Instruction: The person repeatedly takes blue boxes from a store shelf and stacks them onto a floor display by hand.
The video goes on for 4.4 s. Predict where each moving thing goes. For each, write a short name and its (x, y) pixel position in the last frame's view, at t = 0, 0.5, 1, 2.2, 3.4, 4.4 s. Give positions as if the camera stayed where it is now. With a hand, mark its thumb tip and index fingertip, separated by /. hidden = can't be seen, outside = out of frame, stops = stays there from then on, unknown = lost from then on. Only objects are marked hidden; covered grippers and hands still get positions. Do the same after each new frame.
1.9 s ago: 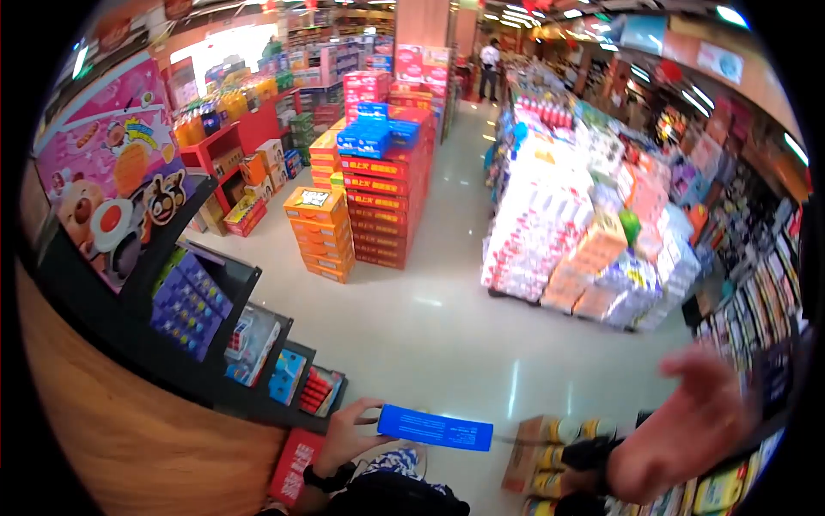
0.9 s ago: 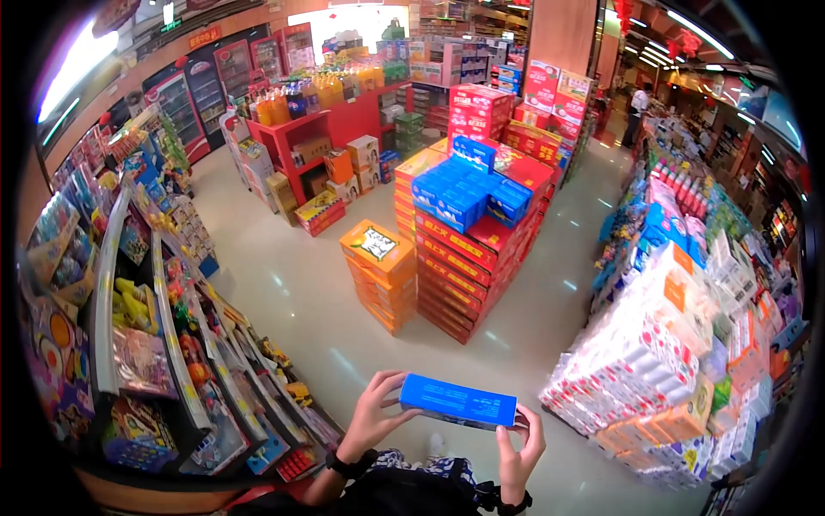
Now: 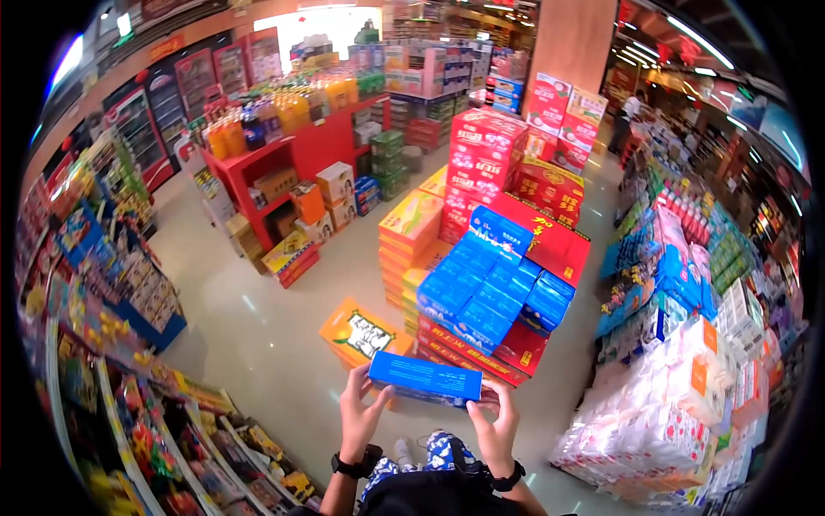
blue mosquito repellent box: (425, 379) (472, 261) (491, 243) (453, 252) (487, 250) (492, 247)
left hand: (393, 386)/(375, 362) (441, 257)/(436, 242) (461, 241)/(462, 230) (457, 281)/(457, 279) (461, 251)/(463, 231) (466, 248)/(466, 229)
right hand: (470, 401)/(483, 382) (495, 290)/(511, 277) (507, 265)/(524, 258) (461, 280)/(470, 252) (498, 269)/(527, 256) (504, 267)/(529, 253)

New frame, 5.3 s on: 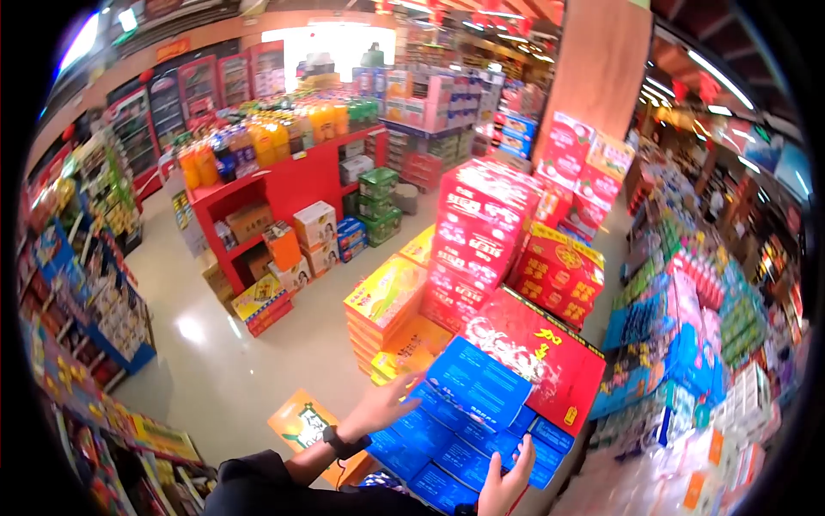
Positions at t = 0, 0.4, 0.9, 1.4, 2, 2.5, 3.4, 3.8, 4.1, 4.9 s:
left hand: (420, 403)/(419, 374) (356, 471)/(352, 450) outside unknown
right hand: (500, 453)/(528, 437) (418, 485)/(416, 473) outside unknown

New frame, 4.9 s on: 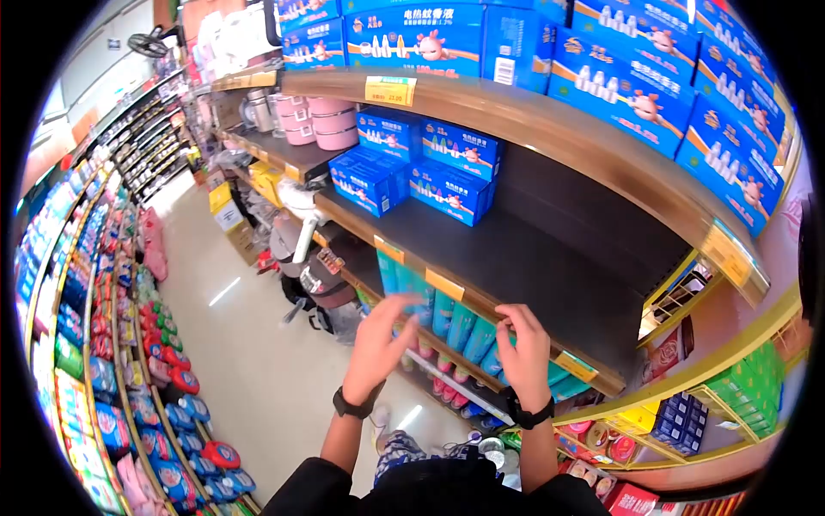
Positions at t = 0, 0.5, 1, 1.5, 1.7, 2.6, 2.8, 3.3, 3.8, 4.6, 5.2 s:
blue mosquito repellent box: (450, 192) (450, 192) (451, 191) (449, 190) (449, 189) (471, 216) (495, 247) (554, 509) outside hidden hidden
left hand: (413, 320)/(417, 301) (413, 205)/(414, 185) (420, 207)/(422, 186) (416, 201)/(417, 180) (417, 203)/(418, 180) (420, 213)/(428, 190) (423, 245)/(428, 200) (534, 484)/(567, 460) outside unknown
right hand: (503, 325)/(501, 312) (450, 240)/(469, 205) (456, 217)/(471, 185) (456, 203)/(466, 189) (473, 201)/(477, 194) (499, 224)/(507, 207) (520, 281)/(534, 258) outside unknown

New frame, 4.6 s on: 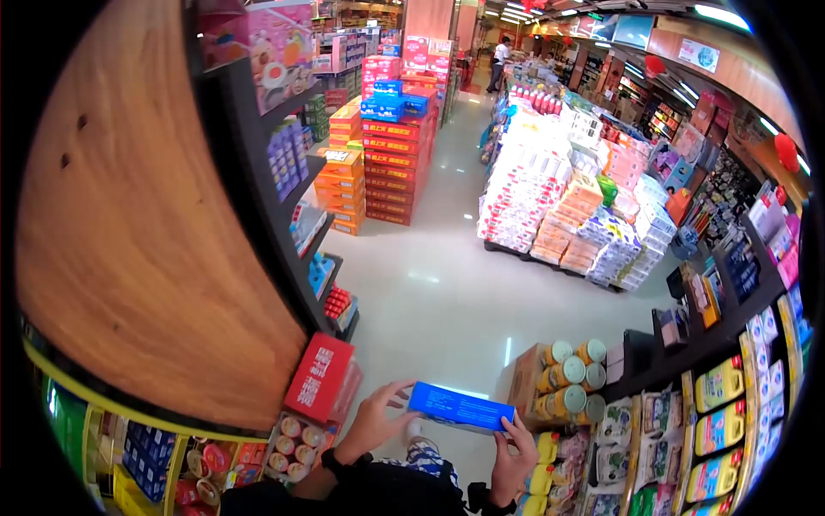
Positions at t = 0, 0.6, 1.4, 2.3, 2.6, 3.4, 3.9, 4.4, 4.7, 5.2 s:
blue mosquito repellent box: (462, 408) (453, 228) (422, 140) (391, 105) (384, 93) (383, 90) (383, 99) stops
left hand: (418, 416)/(415, 380) (425, 232)/(417, 212) (409, 143)/(400, 128) (381, 107)/(372, 99) (373, 94)/(367, 88) (372, 87)/(371, 84) (374, 98)/(376, 92) stops
right hand: (496, 436)/(506, 419) (484, 236)/(486, 222) (439, 141)/(442, 135) (405, 103)/(406, 98) (396, 92)/(398, 87) (393, 90)/(398, 86) (391, 97)/(402, 90) stops

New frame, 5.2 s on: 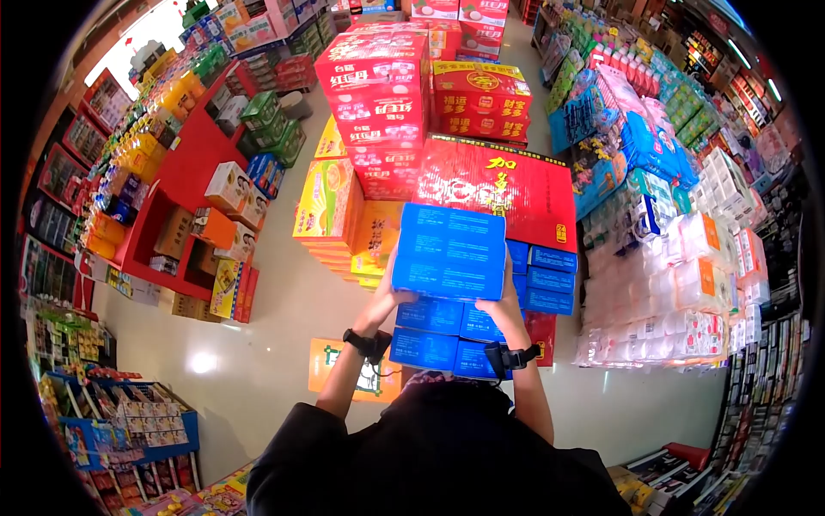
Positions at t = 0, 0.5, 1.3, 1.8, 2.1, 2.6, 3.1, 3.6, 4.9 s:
left hand: (412, 297)/(409, 255) (415, 294)/(409, 242) (387, 302)/(371, 262) (477, 481)/(462, 469) outside outside outside outside unknown
right hand: (474, 301)/(500, 244) (474, 297)/(502, 240) (490, 317)/(515, 261) (534, 370)/(528, 364) (519, 486)/(507, 490) outside outside outside unknown

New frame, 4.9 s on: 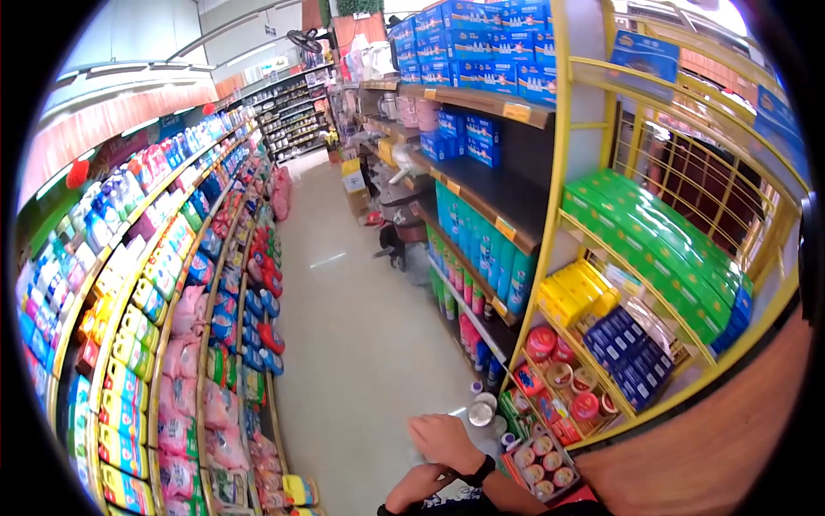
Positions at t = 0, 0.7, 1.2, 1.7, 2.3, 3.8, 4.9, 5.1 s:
blue mosquito repellent box: (482, 130) (482, 130) (480, 129) (495, 139) (479, 135) (369, 491) hidden hidden
left hand: (456, 477)/(457, 472) (391, 264)/(398, 258) (439, 144)/(444, 144) (470, 125)/(475, 113) (454, 131)/(463, 124) (399, 462)/(425, 484) unknown
right hand: (414, 427)/(420, 429) (440, 206)/(442, 206) (472, 133)/(479, 130) (483, 126)/(486, 113) (466, 133)/(464, 118) (328, 462)/(321, 508) unknown

